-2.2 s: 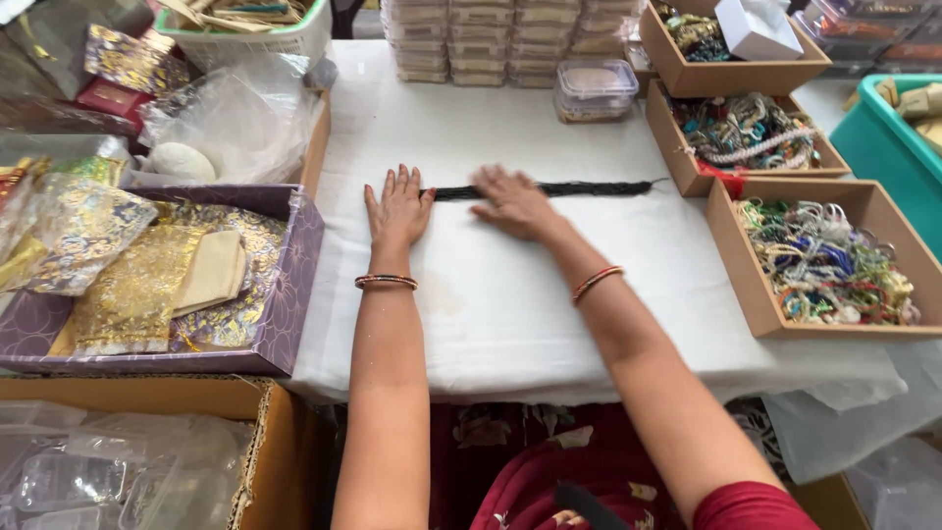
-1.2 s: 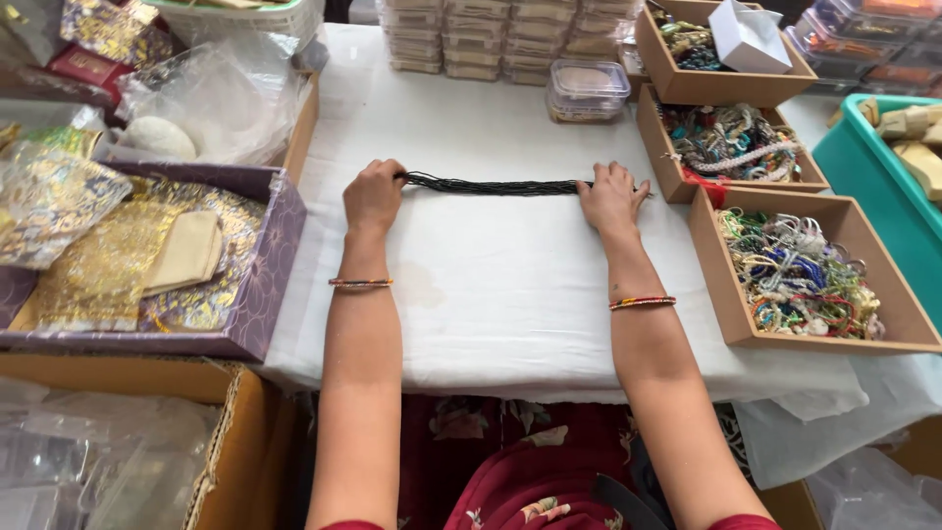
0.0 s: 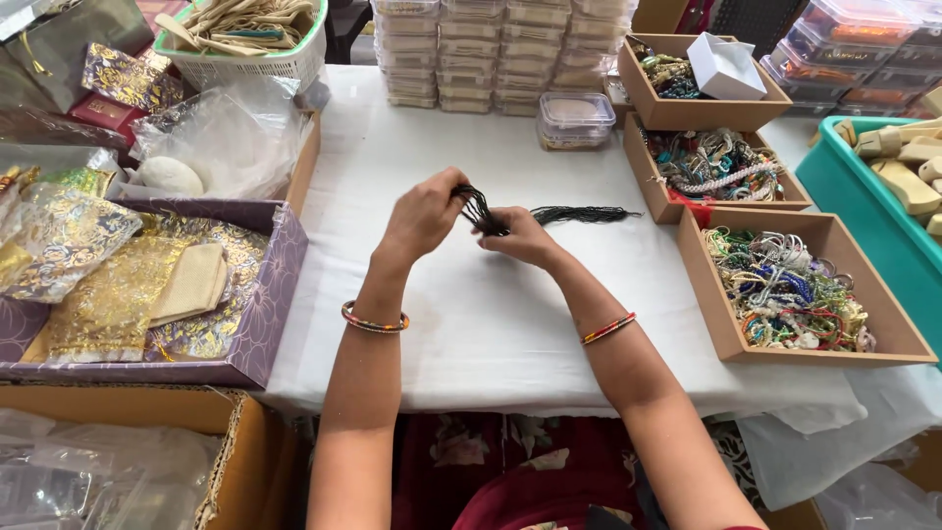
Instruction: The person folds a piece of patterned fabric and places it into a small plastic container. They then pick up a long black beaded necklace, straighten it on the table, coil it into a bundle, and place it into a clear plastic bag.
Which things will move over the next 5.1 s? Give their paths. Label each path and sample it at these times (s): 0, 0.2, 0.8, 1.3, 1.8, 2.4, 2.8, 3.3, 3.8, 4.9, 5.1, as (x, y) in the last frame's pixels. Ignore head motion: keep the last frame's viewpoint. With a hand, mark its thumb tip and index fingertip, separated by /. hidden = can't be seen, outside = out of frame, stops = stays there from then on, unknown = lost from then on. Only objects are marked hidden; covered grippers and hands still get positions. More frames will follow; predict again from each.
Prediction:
black beaded necklace: (515, 219) (517, 215) (516, 196) (494, 209) (504, 206) (482, 173) (481, 189) (487, 204) (496, 208) stops
left hand: (464, 193)/(461, 187) (447, 191)/(445, 198) (502, 138)/(519, 146) (463, 166)/(466, 151) (501, 183)/(508, 208) (487, 168)/(489, 162) (482, 182)/(478, 176) (483, 199)/(478, 196) (503, 228)/(493, 210) (499, 208)/(498, 202) (491, 204)/(495, 201)
right hand: (476, 241)/(480, 224) (507, 229)/(498, 225) (503, 198)/(506, 197) (485, 218)/(495, 222) (509, 184)/(519, 182) (491, 216)/(494, 189) (489, 228)/(484, 202) (498, 233)/(489, 208) (510, 203)/(510, 194) stops

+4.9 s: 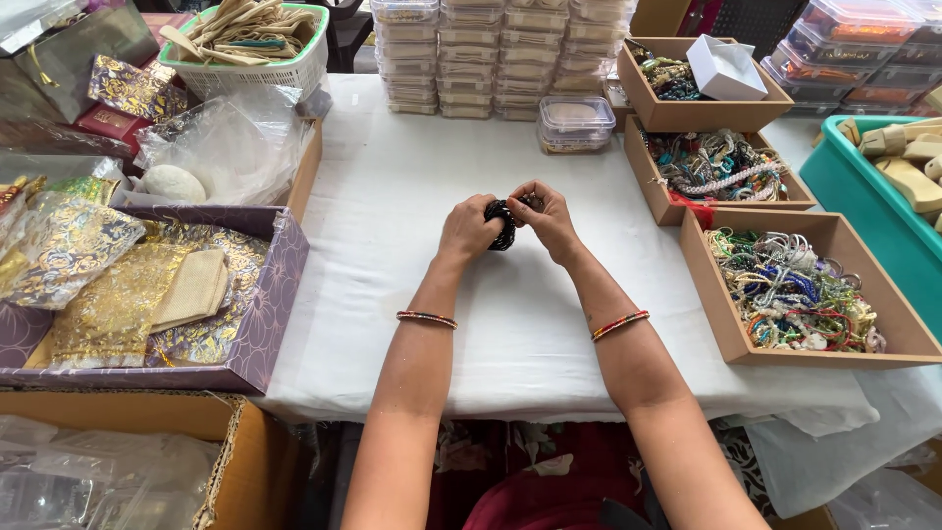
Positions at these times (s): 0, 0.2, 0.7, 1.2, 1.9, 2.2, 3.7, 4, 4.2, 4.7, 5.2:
black beaded necklace: (500, 224) (500, 223) (514, 215) (500, 207) (495, 208) (501, 207) (488, 215) (480, 206) (490, 213) (496, 208) (502, 187)
left hand: (499, 217)/(498, 211) (490, 213)/(495, 210) (510, 209)/(502, 195) (498, 202)/(497, 193) (502, 204)/(491, 199) (504, 201)/(489, 196) (488, 182)/(478, 188) (476, 179)/(466, 185) (485, 185)/(474, 176) (498, 190)/(494, 181) (501, 165)/(498, 158)
right hand: (509, 201)/(512, 198) (514, 207)/(514, 199) (519, 193)/(518, 194) (509, 207)/(509, 197) (507, 210)/(503, 200) (507, 209)/(504, 198) (497, 202)/(499, 192) (503, 199)/(489, 211) (514, 191)/(494, 201) (522, 191)/(491, 204) (530, 168)/(491, 183)

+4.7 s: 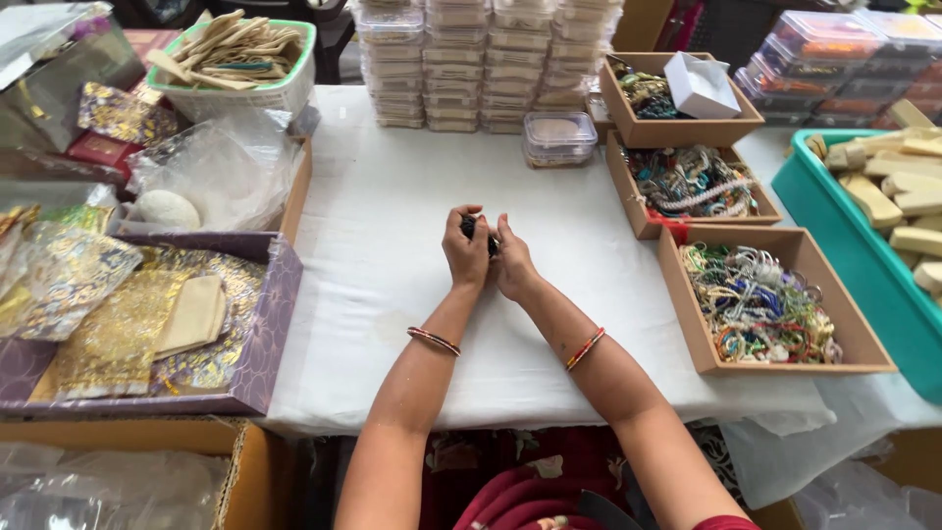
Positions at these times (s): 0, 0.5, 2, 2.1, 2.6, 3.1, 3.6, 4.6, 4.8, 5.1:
black beaded necklace: (480, 234) (485, 212) (509, 204) (530, 199) (505, 213) (520, 216) (534, 203) (509, 219) (509, 209) (492, 197)
small clear plastic bag: hidden hidden (442, 122) (468, 168) (467, 176) (467, 194) (469, 187) (474, 173) (478, 173) (461, 181)
left hand: (481, 219)/(477, 210) (484, 192)/(481, 185) (440, 141)/(448, 126) (467, 173)/(475, 165) (462, 209)/(482, 192) (488, 224)/(490, 222) (481, 218)/(496, 210) (481, 222)/(498, 187) (487, 223)/(507, 189) (472, 199)/(485, 175)
right hand: (505, 216)/(475, 228) (512, 194)/(475, 207) (528, 187)/(507, 189) (551, 187)/(530, 185) (522, 196)/(502, 197) (540, 202)/(527, 200) (555, 192)/(540, 186) (525, 206)/(504, 207) (541, 182)/(504, 189) (497, 175)/(492, 191)

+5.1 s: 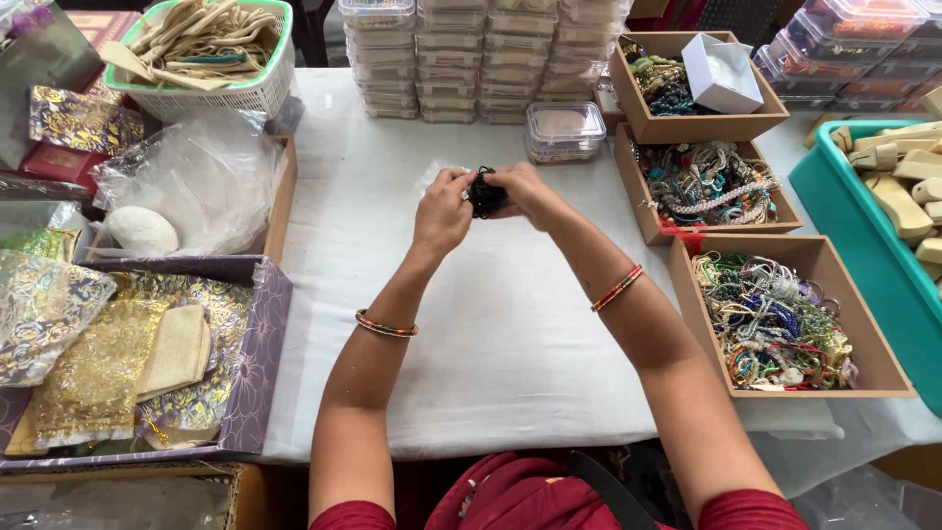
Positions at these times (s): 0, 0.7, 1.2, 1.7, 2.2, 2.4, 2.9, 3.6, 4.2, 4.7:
black beaded necklace: (484, 193) (495, 211) (512, 213) (525, 207) (491, 204) (491, 214) (481, 210) (461, 214) (468, 217) (479, 222)
small clear plastic bag: (450, 178) (480, 207) (503, 209) (503, 196) (486, 179) (482, 185) (473, 190) (486, 198) (491, 202) (473, 186)
left hand: (462, 198)/(476, 170) (464, 201)/(488, 177) (492, 196)/(488, 193) (453, 185)/(436, 169) (440, 189)/(474, 179) (439, 194)/(463, 197) (459, 206)/(472, 196) (454, 193)/(460, 191) (439, 185)/(465, 186) (458, 200)/(454, 179)
right hand: (489, 169)/(484, 185) (487, 238)/(489, 214) (511, 196)/(507, 188) (528, 184)/(530, 183) (516, 167)/(512, 167) (501, 178)/(505, 177) (498, 171)/(490, 172) (523, 198)/(519, 182) (522, 189)/(526, 190) (491, 171)/(494, 169)

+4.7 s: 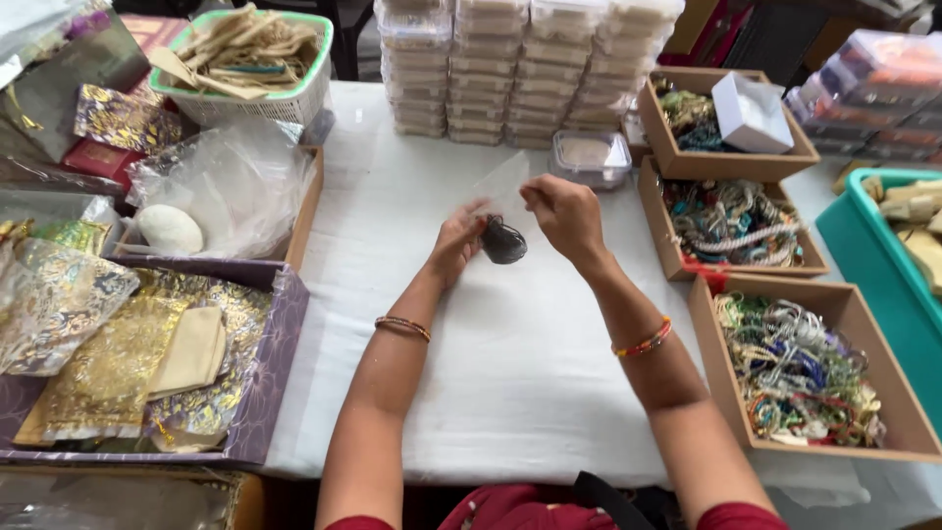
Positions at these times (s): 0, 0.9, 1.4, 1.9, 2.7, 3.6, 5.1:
black beaded necklace: (502, 241) (492, 238) (491, 241) (496, 251) (493, 250) (501, 251) (494, 266)
small clear plastic bag: (499, 206) (518, 223) (517, 224) (514, 244) (514, 249) (503, 242) (506, 246)
left hand: (482, 218)/(479, 197) (482, 215)/(497, 215) (488, 228)/(491, 211) (495, 237)/(500, 223) (485, 238)/(493, 228) (491, 250)/(496, 240) (492, 250)/(487, 236)
right hand: (519, 193)/(521, 190) (562, 221)/(566, 217) (555, 228)/(554, 217) (550, 236)/(546, 224) (552, 244)/(541, 243) (516, 252)/(507, 238) (521, 238)/(532, 253)

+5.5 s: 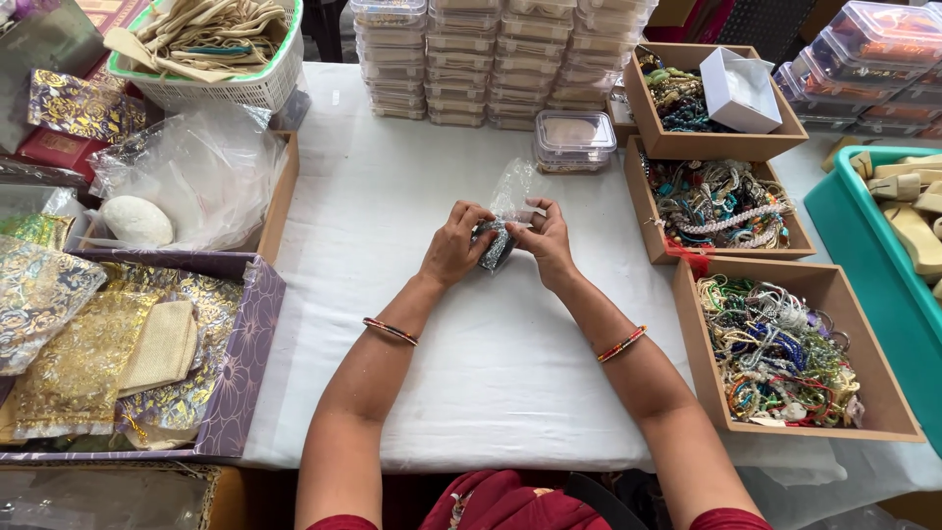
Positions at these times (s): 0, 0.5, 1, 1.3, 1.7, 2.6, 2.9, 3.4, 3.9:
black beaded necklace: (495, 244) (504, 238) (482, 235) (489, 232) (481, 221) (493, 234) (487, 236) stops
small clear plastic bag: (505, 216) (524, 222) (496, 235) (491, 232) (481, 221) (493, 233) (487, 234) (488, 239) (482, 240)
left hand: (492, 231)/(488, 216) (507, 259)/(500, 195) (506, 252)/(493, 206) (500, 241)/(496, 207) (489, 227)/(478, 192) (503, 241)/(485, 210) (495, 230)/(476, 218) (496, 231)/(490, 211) (484, 222)/(478, 207)
right hand: (510, 223)/(527, 198) (535, 206)/(530, 185) (509, 235)/(498, 225) (493, 250)/(482, 246) (484, 263)/(473, 234) (513, 228)/(501, 219) (502, 235)/(493, 217) (499, 231)/(507, 197) (491, 225)/(486, 212)

